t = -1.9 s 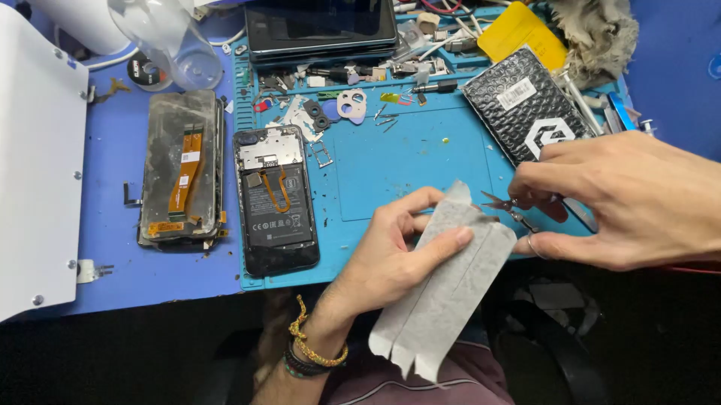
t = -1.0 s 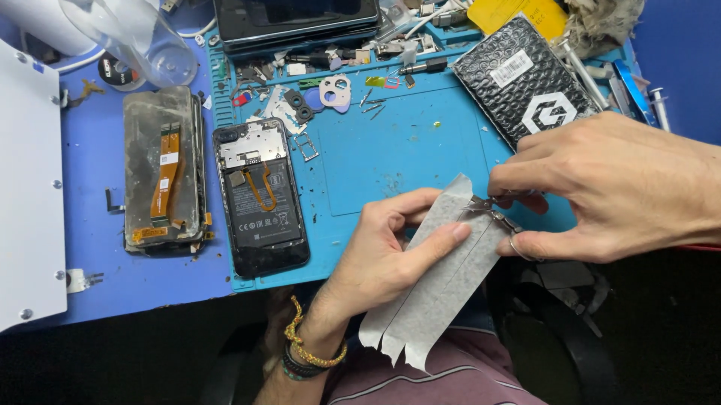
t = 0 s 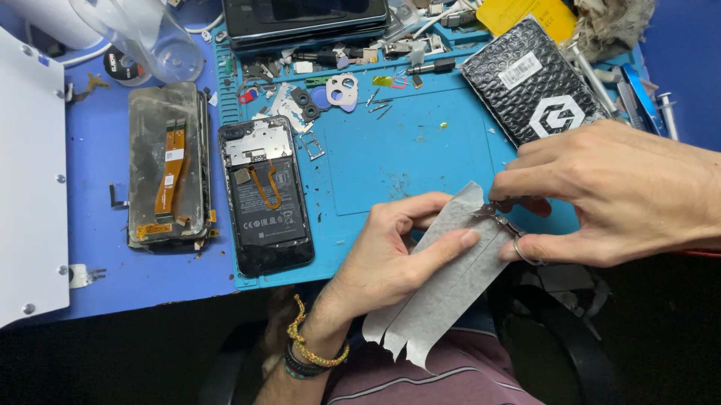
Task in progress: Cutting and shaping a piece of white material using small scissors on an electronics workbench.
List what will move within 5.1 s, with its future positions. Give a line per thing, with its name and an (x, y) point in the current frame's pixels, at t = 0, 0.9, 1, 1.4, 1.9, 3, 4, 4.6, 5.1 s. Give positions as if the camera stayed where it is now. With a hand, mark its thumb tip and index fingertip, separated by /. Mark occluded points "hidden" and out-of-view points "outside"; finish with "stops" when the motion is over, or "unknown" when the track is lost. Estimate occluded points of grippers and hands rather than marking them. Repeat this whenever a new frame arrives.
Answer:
left hand: (475, 234)/(483, 216) (478, 238)/(486, 223) (479, 238)/(487, 223) (479, 239)/(487, 225) (480, 243)/(492, 227) (482, 245)/(491, 238) (482, 250)/(496, 234) (482, 253)/(499, 243) (483, 250)/(492, 250)
right hand: (506, 256)/(514, 215) (517, 262)/(532, 221) (517, 264)/(532, 223) (518, 268)/(536, 223) (509, 263)/(527, 220) (510, 270)/(533, 221) (508, 267)/(521, 223) (520, 269)/(545, 226) (507, 268)/(539, 220)

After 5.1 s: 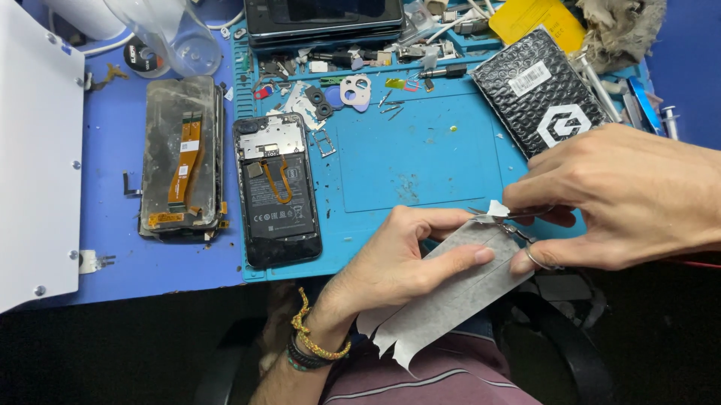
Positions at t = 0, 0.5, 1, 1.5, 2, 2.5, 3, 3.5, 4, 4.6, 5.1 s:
white tape-covered panel: (445, 289) (445, 290) (448, 299) (456, 304) (459, 305) (456, 303) (458, 297) (462, 306) (463, 301) (467, 309) (476, 308)
small metal scissors: (513, 227) (515, 226) (531, 236) (537, 235) (541, 239) (538, 238) (538, 193) (505, 191) stops
small white tape scrap: hidden hidden (507, 225) (508, 220) (514, 221) (511, 221) (514, 178) (484, 184) (479, 193) (550, 185) hidden
left hand: (491, 252)/(499, 252) (492, 255)/(494, 260) (501, 269)/(484, 283) (509, 276)/(496, 289) (512, 277)/(494, 290) (509, 276)/(498, 285) (503, 265)/(503, 267) (503, 281)/(495, 288) (501, 280)/(500, 282) (509, 274)/(508, 268) (511, 286)/(507, 279)
right hand: (512, 272)/(544, 226) (524, 268)/(539, 227) (539, 278)/(573, 239) (553, 265)/(576, 231) (546, 276)/(573, 241) (547, 275)/(583, 232) (550, 213)/(536, 178) (533, 176)/(515, 166) (483, 187)/(494, 187) (557, 198)/(562, 201) (520, 196)/(522, 192)

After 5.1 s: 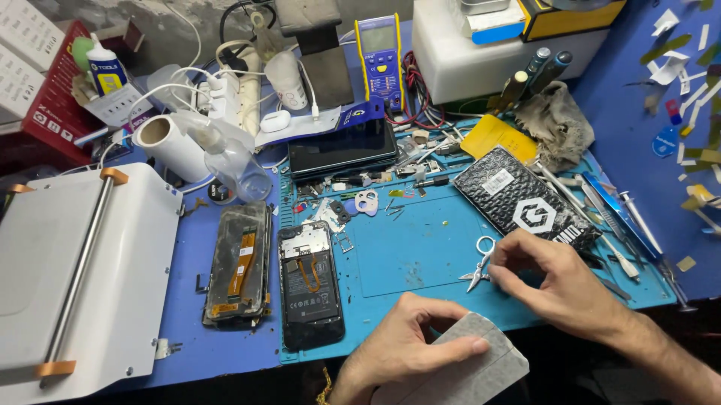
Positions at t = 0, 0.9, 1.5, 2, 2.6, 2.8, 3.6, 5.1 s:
white tape-covered panel: (462, 366) (453, 367) (447, 371) (450, 360) (454, 348) (453, 348) (433, 326) (425, 310)
left hand: (484, 344)/(486, 341) (478, 331)/(484, 326) (468, 317)/(477, 312) (472, 298)/(470, 291) (470, 287)/(470, 283) (469, 289)/(470, 283) (405, 272)/(391, 283) (430, 287)/(449, 265)
right hand: (493, 272)/(494, 269) (566, 273)/(552, 263) (691, 389)/(681, 357) (705, 331)/(696, 318) (647, 302)/(651, 307) (640, 306)/(649, 317) (540, 350)/(510, 314) (439, 261)/(438, 211)

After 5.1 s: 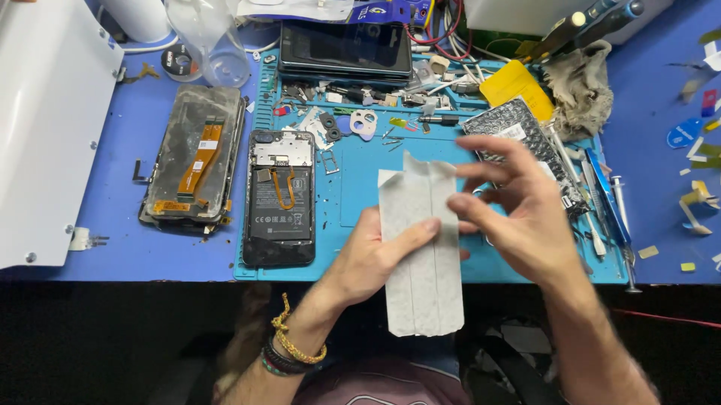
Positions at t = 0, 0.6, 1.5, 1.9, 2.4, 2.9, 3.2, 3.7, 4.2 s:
small metal scissors: (484, 219) (484, 219) (483, 249) (493, 240) (471, 242) stops
left hand: (437, 226)/(456, 209) (431, 221)/(456, 193) (433, 226)/(453, 203) (445, 231)/(463, 216) (445, 242)/(452, 235) (446, 242)/(455, 240) stops
right hand: (449, 201)/(462, 146) (498, 249)/(472, 219) (528, 253)/(483, 237) (472, 254)/(490, 242) (456, 257)/(486, 240) (460, 258)/(491, 238) (462, 263)/(495, 239) stops

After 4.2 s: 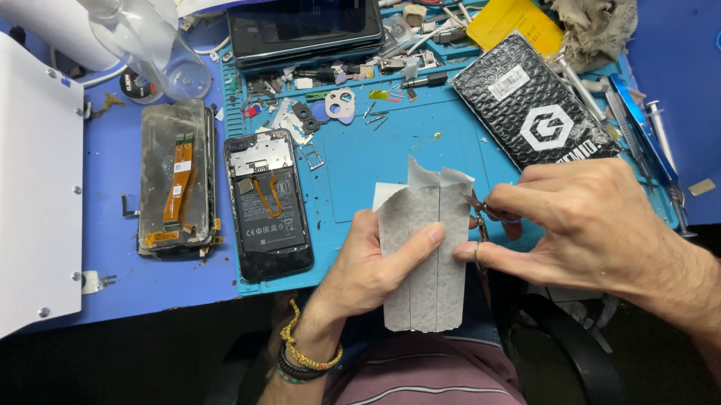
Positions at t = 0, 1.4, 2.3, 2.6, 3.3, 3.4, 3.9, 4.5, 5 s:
white tape-covered panel: (424, 250) (423, 252) (424, 267) (424, 268) (424, 264) (423, 268) (426, 273) stops
small metal scissors: (480, 216) (489, 223) (500, 223) (498, 222) (499, 220) (506, 224) (510, 228) stops
left hand: (439, 232)/(454, 220) (438, 234)/(455, 224) (444, 247)/(467, 231) (442, 248)/(467, 229) (442, 247)/(465, 237) (445, 250)/(469, 233) (446, 255)/(472, 244) stops
right hand: (459, 254)/(498, 220) (473, 266)/(514, 236) (499, 266)/(529, 221) (496, 268)/(521, 222) (493, 266)/(520, 220) (502, 265)/(528, 224) (508, 274)/(538, 225) (515, 286)/(541, 233) (514, 282)/(541, 232)

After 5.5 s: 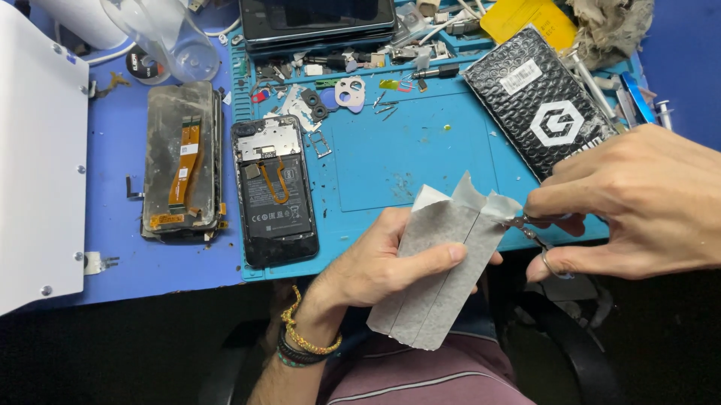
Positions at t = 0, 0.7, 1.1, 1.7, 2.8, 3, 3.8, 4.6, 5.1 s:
small metal scissors: (532, 230) (544, 235) (545, 240) (538, 234) (541, 232) (539, 234) (538, 246) (546, 235) (551, 237)
left hand: (465, 253)/(487, 243) (467, 255)/(491, 245) (462, 251)/(485, 241) (467, 253)/(489, 243) (469, 256)/(492, 251) (467, 255)/(491, 238) (470, 270)/(503, 211) (471, 266)/(492, 260) (467, 269)/(489, 260)
right hand: (531, 278)/(551, 227) (543, 280)/(554, 235) (542, 285)/(556, 241) (535, 274)/(537, 225) (543, 264)/(565, 230) (537, 270)/(556, 226) (537, 290)/(556, 244) (546, 269)/(566, 240) (553, 276)/(543, 228)

